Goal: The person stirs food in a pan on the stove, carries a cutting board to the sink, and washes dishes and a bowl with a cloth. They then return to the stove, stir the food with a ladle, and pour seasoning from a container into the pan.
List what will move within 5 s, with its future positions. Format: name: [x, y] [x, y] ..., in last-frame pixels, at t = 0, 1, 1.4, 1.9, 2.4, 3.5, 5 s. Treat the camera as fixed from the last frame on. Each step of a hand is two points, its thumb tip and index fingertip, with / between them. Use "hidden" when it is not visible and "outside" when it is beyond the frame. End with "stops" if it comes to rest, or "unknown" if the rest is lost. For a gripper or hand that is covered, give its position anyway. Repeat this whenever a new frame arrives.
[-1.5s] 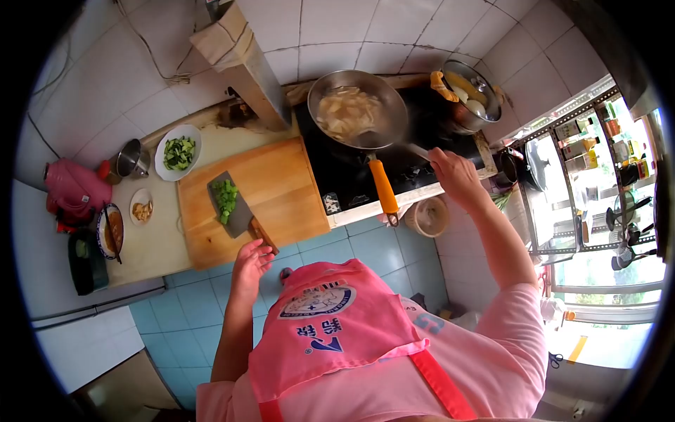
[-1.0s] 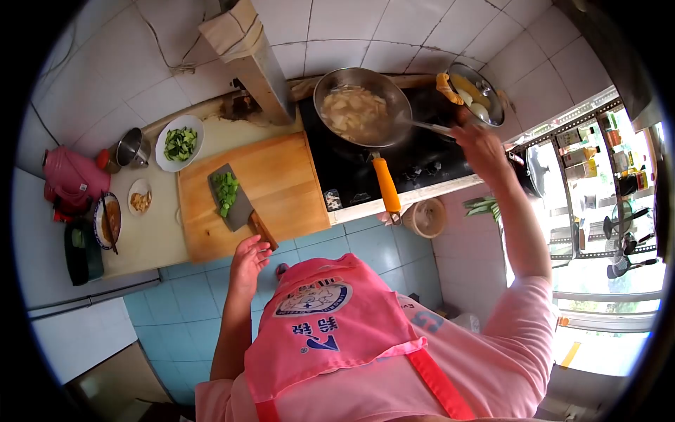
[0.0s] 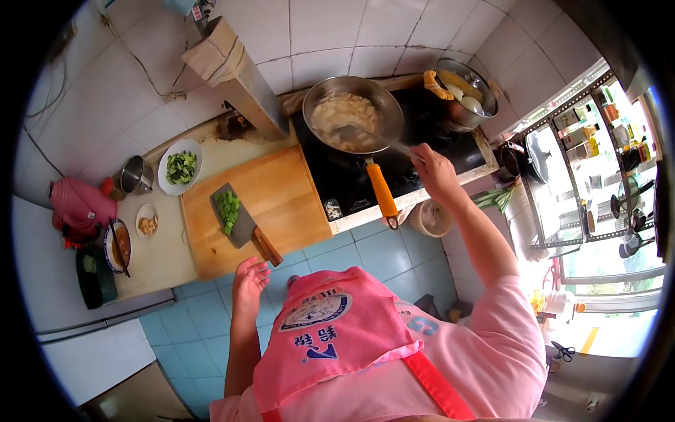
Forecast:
metal spatula: [380, 138] [376, 118] [402, 133] [381, 149] stops
cleaver with wooden handle: [241, 222] [241, 222] [241, 222] [241, 222] [241, 222] [241, 222] [255, 223]
right hand: [414, 159]/[417, 152] [412, 145]/[413, 137] [433, 168]/[434, 159] [406, 184]/[409, 171] [432, 170]/[443, 168] [432, 183]/[438, 183] [267, 262]/[277, 259]

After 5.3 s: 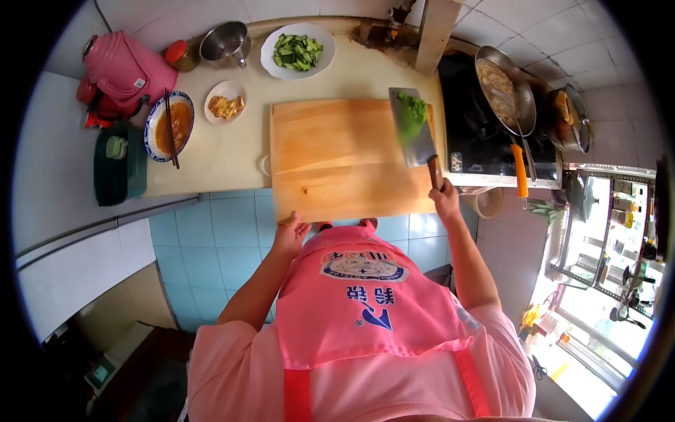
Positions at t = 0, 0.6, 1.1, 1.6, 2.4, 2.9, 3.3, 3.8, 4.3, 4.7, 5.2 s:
cleaver with wooden handle: [418, 139] [411, 109] [401, 95] [405, 95] [406, 98] [406, 98] [406, 98] hidden hidden hidden hidden
wooden cutting board: [353, 158] [333, 182] [334, 180] [332, 181] [329, 189] [403, 235] [475, 297] [510, 329] [520, 353] [514, 364] [510, 370]
white dishcloth: hidden hidden hidden hidden hidden outside outside outside outside outside [453, 393]
left hand: [295, 213]/[299, 210] [274, 238]/[275, 231] [275, 238]/[274, 231] [273, 239]/[273, 232] [239, 200]/[259, 199] [340, 252]/[356, 242] [499, 319]/[493, 311] [546, 350]/[539, 347] [542, 376]/[537, 373] [534, 390]/[531, 385] [521, 397]/[522, 392]
right hand: [432, 190]/[437, 191] [436, 149]/[440, 148] [431, 129]/[438, 125] [438, 143]/[448, 135] [411, 226]/[403, 226] [458, 309]/[446, 301] [472, 367]/[469, 356] [485, 386]/[483, 376] outside outside [462, 402]/[463, 402]

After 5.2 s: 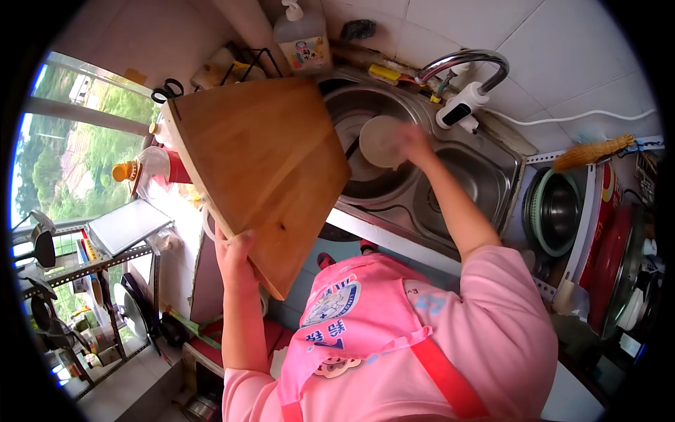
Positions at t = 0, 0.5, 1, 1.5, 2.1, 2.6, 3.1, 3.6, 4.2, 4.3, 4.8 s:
wooden cutting board: [264, 174] [281, 163] [298, 158] [310, 160] [300, 165] [325, 134] [300, 151] [310, 148] [279, 163] [281, 161] [312, 142]
white dishcloth: [399, 142] [389, 138] [337, 125] [324, 125] [387, 139] [285, 159] [351, 139] [326, 144] [385, 143] [384, 137] [276, 143]
left hand: [248, 233]/[237, 199] [268, 218]/[256, 188] [293, 209]/[276, 176] [297, 209]/[278, 175] [283, 201]/[266, 177] [266, 145]/[270, 124] [266, 168]/[250, 141] [281, 179]/[258, 145] [242, 202]/[226, 170] [243, 196]/[227, 162] [276, 176]/[260, 143]
right hand: [401, 139]/[397, 131] [377, 143]/[374, 132] [356, 128]/[341, 103] [332, 139]/[326, 122] [384, 143]/[378, 138] [321, 185]/[308, 148] [366, 146]/[357, 134] [337, 155]/[328, 144] [387, 142]/[380, 135] [386, 136]/[377, 125] [306, 161]/[289, 143]

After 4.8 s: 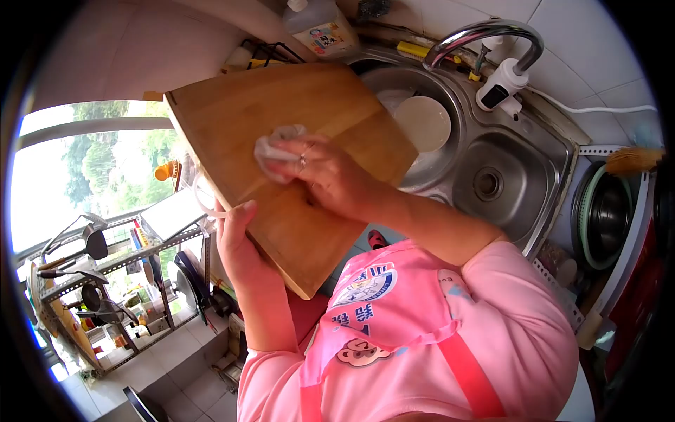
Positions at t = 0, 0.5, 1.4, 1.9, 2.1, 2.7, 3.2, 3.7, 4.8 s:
wooden cutting board: [291, 164] [270, 174] [281, 175] [273, 183] [270, 184] [305, 147] [276, 173] [273, 178] [247, 188]
white dishcloth: [278, 152] [421, 120] [307, 66] [413, 129] [423, 125] [339, 163] [421, 120] [377, 120] [425, 112]
left hand: [250, 207]/[244, 169] [222, 241]/[214, 202] [242, 257]/[232, 205] [218, 250]/[216, 216] [222, 232]/[215, 194] [249, 178]/[248, 142] [211, 241]/[208, 205] [232, 232]/[220, 191] [209, 246]/[201, 210]
right hand: [299, 174]/[273, 164] [415, 124]/[409, 118] [312, 81]/[300, 72] [420, 127]/[412, 121] [423, 125]/[417, 118] [356, 188]/[337, 175] [423, 128]/[416, 118] [380, 136]/[376, 117] [428, 119]/[425, 100]

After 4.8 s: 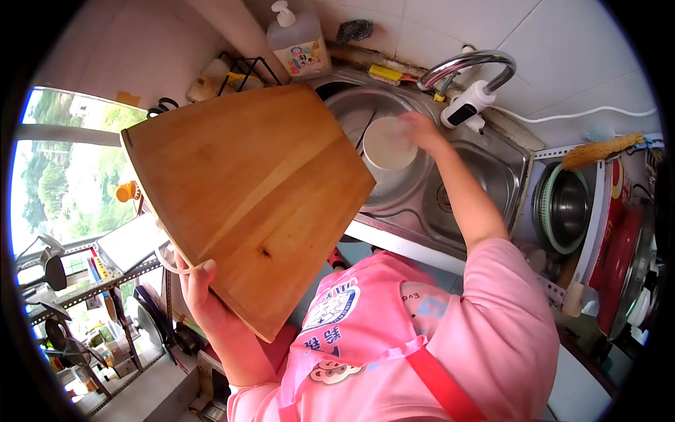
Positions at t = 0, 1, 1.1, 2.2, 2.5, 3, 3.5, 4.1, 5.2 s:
wooden cutting board: [251, 198] [223, 218] [221, 220] [234, 229] [228, 230] [224, 225] [219, 227] [219, 228] [243, 225]
white dishcloth: [399, 131] [398, 125] [398, 127] [411, 111] [409, 113] [401, 129] [407, 127] [330, 198] [360, 125]
left hand: [208, 266]/[194, 225] [186, 278]/[175, 232] [187, 280]/[175, 234] [194, 284]/[182, 239] [191, 287]/[176, 241] [207, 311]/[176, 248] [204, 321]/[167, 260] [198, 291]/[175, 236] [194, 315]/[171, 259]
right hand: [402, 137]/[399, 119] [392, 115]/[392, 123] [394, 116]/[393, 127] [391, 104]/[395, 112] [397, 100]/[395, 110] [402, 118]/[407, 112] [397, 112]/[403, 115] [331, 196]/[320, 168] [361, 125]/[363, 117]

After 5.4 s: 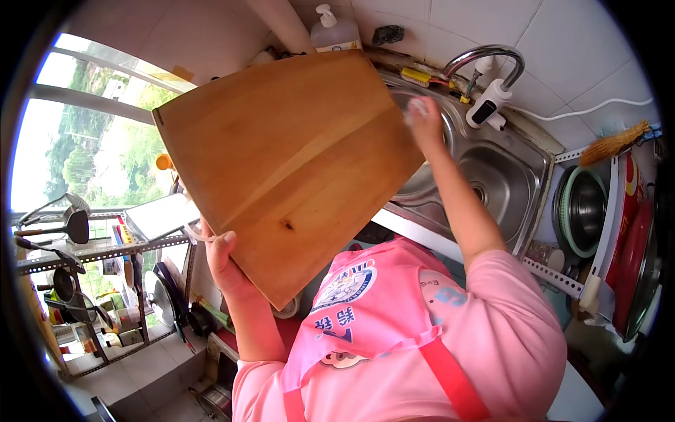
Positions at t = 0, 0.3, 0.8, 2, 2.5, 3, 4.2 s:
wooden cutting board: [287, 169] [310, 157] [295, 165] [292, 149] [318, 131] hidden [241, 210]
white dishcloth: [416, 111] [240, 171] [249, 102] [423, 142] [410, 166] [324, 221] [434, 111]
left hand: [231, 237]/[219, 199] [253, 228]/[240, 182] [250, 229]/[238, 184] [214, 210]/[212, 180] [276, 204]/[250, 152] unknown
right hand: [408, 105]/[410, 101] [256, 183]/[244, 177] [246, 117]/[236, 103] [415, 137]/[411, 138] [414, 152]/[400, 151] [340, 238]/[325, 232] [431, 109]/[433, 99]

